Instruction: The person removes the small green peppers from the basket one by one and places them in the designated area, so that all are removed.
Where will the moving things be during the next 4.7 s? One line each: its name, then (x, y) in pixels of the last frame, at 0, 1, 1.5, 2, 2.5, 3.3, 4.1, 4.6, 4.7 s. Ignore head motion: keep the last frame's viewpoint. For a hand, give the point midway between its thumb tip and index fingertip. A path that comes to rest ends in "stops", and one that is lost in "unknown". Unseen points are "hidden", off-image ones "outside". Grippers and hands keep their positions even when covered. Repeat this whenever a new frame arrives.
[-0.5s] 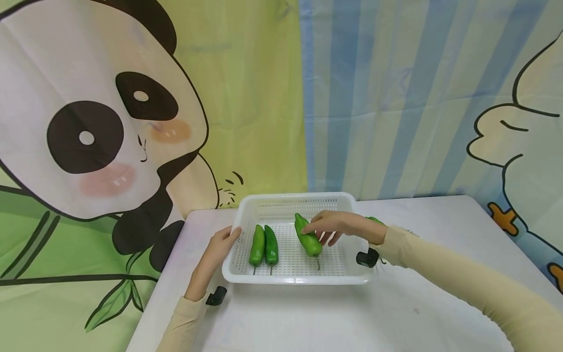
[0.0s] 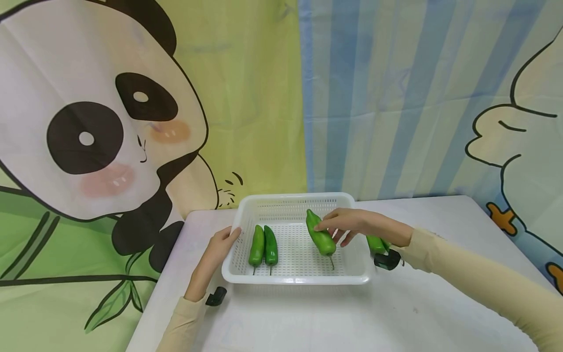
light green pepper: (320, 234) (350, 231) (369, 231) (387, 228) (403, 229) (400, 234) stops
right hand: (317, 234) (346, 231) (363, 229) (382, 225) (400, 227) (400, 234) (402, 234) (402, 227) (401, 226)

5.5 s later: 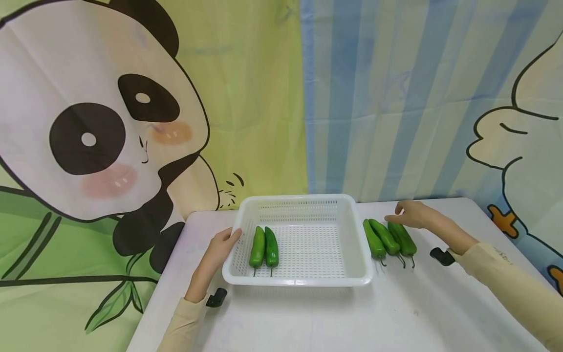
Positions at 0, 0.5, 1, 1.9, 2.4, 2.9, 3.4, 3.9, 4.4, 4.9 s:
right hand: (391, 218) (378, 217) (366, 215) (340, 221) (327, 219) (317, 224) (306, 226) (294, 233) (282, 243) (273, 247)

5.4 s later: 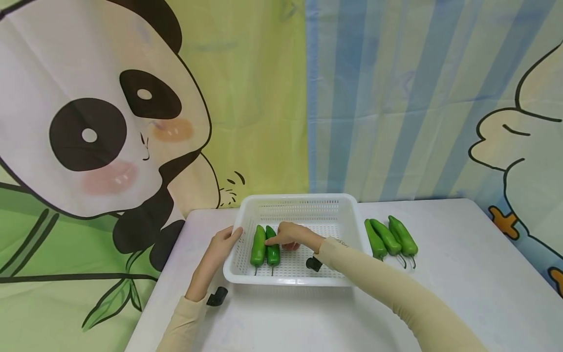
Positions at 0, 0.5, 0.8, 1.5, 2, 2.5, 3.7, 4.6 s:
dark green pepper: (273, 246) (275, 246) (275, 245) (279, 242) (282, 241) (290, 234) (322, 224) (351, 225)
right hand: (271, 246) (273, 245) (272, 244) (275, 241) (277, 240) (284, 231) (319, 222) (349, 222)

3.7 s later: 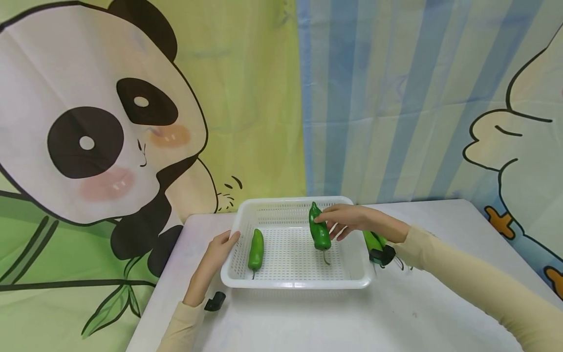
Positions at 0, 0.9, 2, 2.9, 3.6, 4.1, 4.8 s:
dark green pepper: (318, 227) (347, 227) (382, 232) (413, 231) (418, 237) stops
right hand: (315, 224) (345, 224) (382, 228) (412, 222) (414, 231) stops

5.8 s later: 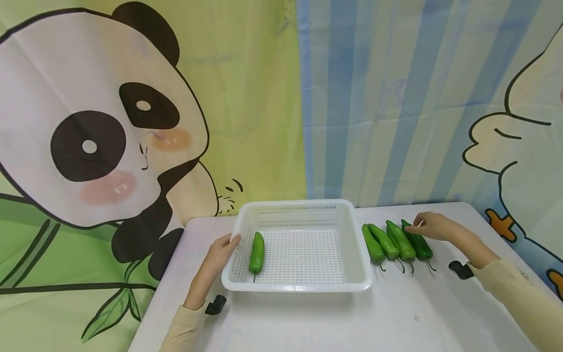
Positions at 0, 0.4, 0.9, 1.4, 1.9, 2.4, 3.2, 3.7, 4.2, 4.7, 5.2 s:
right hand: (411, 230) (403, 230) (383, 229) (362, 220) (336, 223) (311, 229) (289, 239) (274, 240) (260, 249) (258, 251) (255, 252)

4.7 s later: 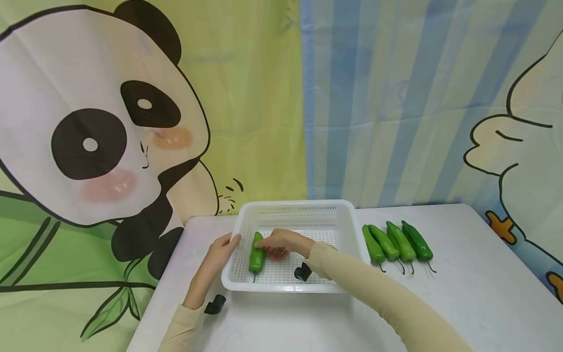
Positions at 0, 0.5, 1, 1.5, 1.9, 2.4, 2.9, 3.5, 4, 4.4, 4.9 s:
light green pepper: (257, 253) (257, 253) (258, 252) (261, 247) (271, 244) (282, 242) (296, 241) (315, 239) (336, 233) (356, 232) (389, 231)
right hand: (258, 251) (255, 252) (255, 252) (258, 247) (268, 244) (278, 241) (291, 239) (310, 236) (332, 231) (350, 229) (387, 225)

